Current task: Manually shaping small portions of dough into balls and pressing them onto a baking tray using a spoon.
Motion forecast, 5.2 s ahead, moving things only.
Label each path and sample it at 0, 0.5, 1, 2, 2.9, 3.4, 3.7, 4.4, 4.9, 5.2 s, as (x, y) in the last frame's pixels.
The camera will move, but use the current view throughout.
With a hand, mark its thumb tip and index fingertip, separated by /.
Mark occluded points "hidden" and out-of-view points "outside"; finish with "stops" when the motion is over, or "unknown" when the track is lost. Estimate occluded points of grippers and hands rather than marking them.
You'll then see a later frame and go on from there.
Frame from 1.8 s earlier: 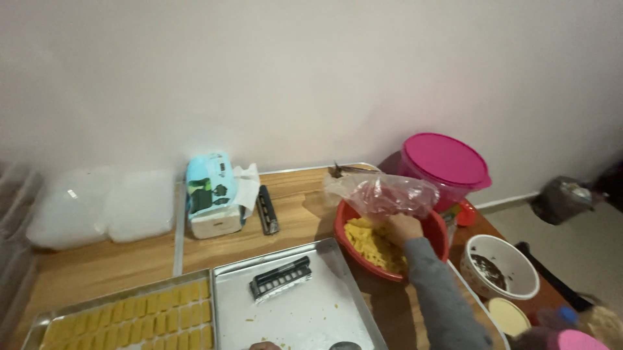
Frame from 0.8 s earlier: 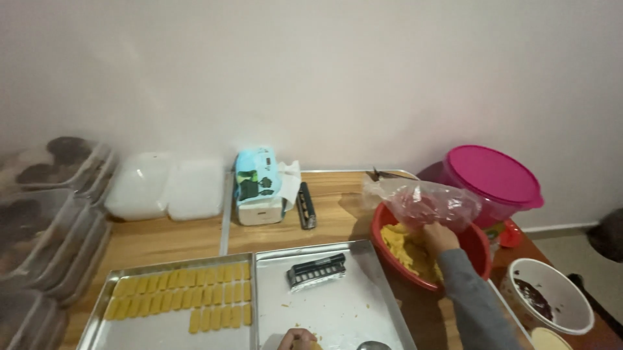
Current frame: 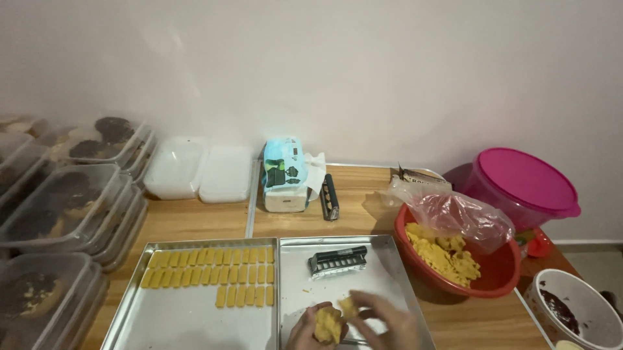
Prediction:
yellow dough lump: (329, 324) (333, 321) (337, 318) (354, 323) (330, 311) (329, 306) (325, 309) (328, 313) (329, 320) (329, 319)
left hand: (308, 310)/(328, 307) (322, 301)/(330, 300) (351, 314)/(319, 276) (369, 335)/(347, 289) (316, 305)/(310, 277) unknown
right hand: (350, 317)/(349, 298) outside/(322, 303) (338, 300)/(326, 295) (347, 295)/(342, 304) (334, 331)/(333, 293) (337, 323)/(329, 293) (330, 325)/(326, 293) (329, 319)/(323, 299) (330, 327)/(325, 302) (333, 321)/(328, 316)

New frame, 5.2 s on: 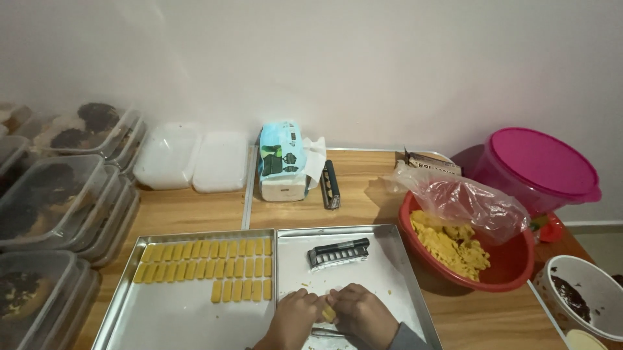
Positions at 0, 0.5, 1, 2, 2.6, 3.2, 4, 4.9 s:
left hand: (315, 314)/(320, 306) (329, 316)/(321, 309) (326, 321)/(322, 301) (330, 316)/(324, 309) (330, 325)/(323, 312) (316, 328)/(324, 302) (331, 321)/(322, 304) (332, 327)/(325, 303)
right hand: (332, 316)/(326, 311) (332, 305)/(328, 297) (324, 330)/(326, 291) (330, 308)/(326, 306) (335, 326)/(323, 301) (339, 316)/(328, 298) (340, 321)/(332, 303) (331, 324)/(326, 300)

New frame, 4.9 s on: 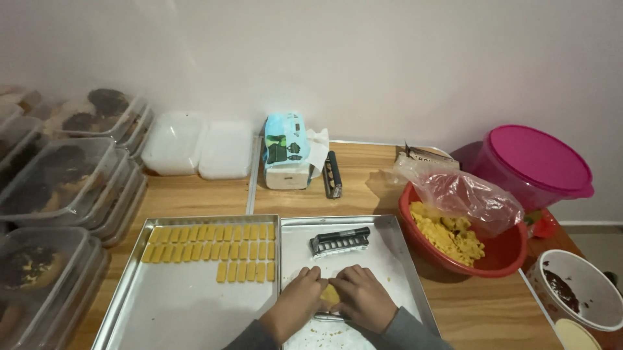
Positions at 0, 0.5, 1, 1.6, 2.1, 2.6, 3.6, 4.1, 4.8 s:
left hand: (332, 309)/(324, 287) (330, 308)/(325, 288) (319, 310)/(322, 293) (314, 306)/(316, 289) (333, 309)/(322, 279) (336, 300)/(325, 289) (330, 310)/(321, 286) (312, 313)/(313, 282) (319, 324)/(321, 286)
right hand: (331, 305)/(327, 283) (332, 307)/(331, 287) (326, 307)/(330, 293) (327, 306)/(321, 286) (334, 305)/(327, 281) (336, 297)/(328, 281) (349, 298)/(345, 281) (346, 308)/(344, 273) (338, 313)/(330, 276)

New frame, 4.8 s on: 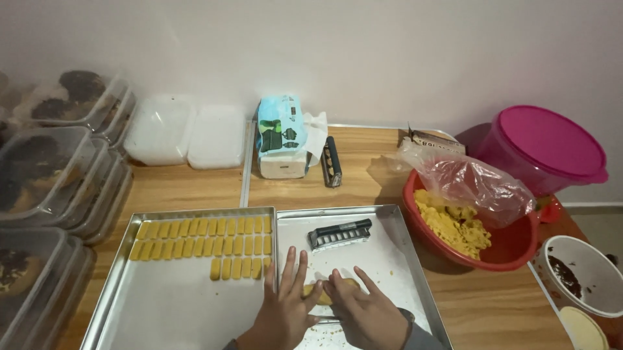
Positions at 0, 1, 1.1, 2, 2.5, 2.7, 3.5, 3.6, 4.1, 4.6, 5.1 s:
left hand: (319, 321)/(322, 282) (329, 311)/(328, 272) (332, 304)/(330, 274) (321, 304)/(323, 278) (286, 268)/(300, 259) (272, 256)/(284, 253) (309, 284)/(317, 286) (309, 285)/(317, 286) (300, 281)/(304, 288) (332, 307)/(324, 288) (327, 302)/(318, 294)
right hand: (340, 312)/(332, 275) (334, 311)/(332, 275) (333, 307)/(331, 277) (345, 298)/(337, 274) (354, 298)/(345, 273) (352, 296)/(342, 273) (348, 301)/(338, 281) (347, 298)/(338, 281) (357, 294)/(348, 281) (328, 297)/(326, 284) (327, 296)/(328, 287)

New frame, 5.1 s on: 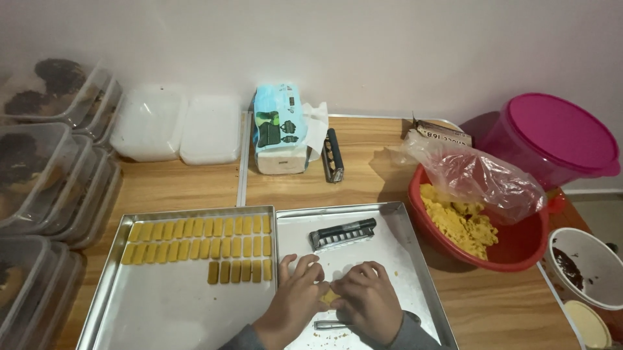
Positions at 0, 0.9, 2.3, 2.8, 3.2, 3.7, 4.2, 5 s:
left hand: (329, 304)/(320, 296) (327, 306)/(324, 302) (329, 325)/(328, 283) (318, 327)/(320, 287) (329, 333)/(331, 293) (308, 319)/(318, 286) (318, 314)/(315, 279) (322, 333)/(311, 287)
right hand: (330, 301)/(331, 291) (345, 302)/(338, 286) (358, 314)/(346, 286) (357, 313)/(341, 291) (360, 313)/(354, 277) (368, 313)/(362, 295) (329, 314)/(331, 283) (331, 321)/(326, 285)

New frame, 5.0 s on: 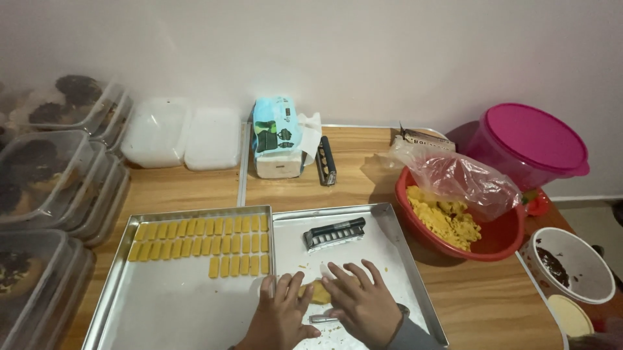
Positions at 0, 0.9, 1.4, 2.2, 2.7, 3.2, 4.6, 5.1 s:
yellow dough lump: (317, 293) (325, 292) (334, 290) (341, 290) (338, 289) (335, 290) (316, 290) (307, 292)
left hand: (319, 330)/(308, 286) (320, 332)/(318, 297) (328, 325)/(332, 284) (327, 303)/(323, 287) (330, 305)/(327, 283) (326, 299)/(324, 277) (301, 289)/(300, 286) (300, 297)/(301, 284)
right hand: (327, 314)/(322, 279) (340, 308)/(336, 279) (350, 309)/(337, 291) (350, 295)/(347, 278) (341, 303)/(336, 274) (337, 303)/(336, 277) (320, 305)/(321, 280) (310, 299)/(311, 286)

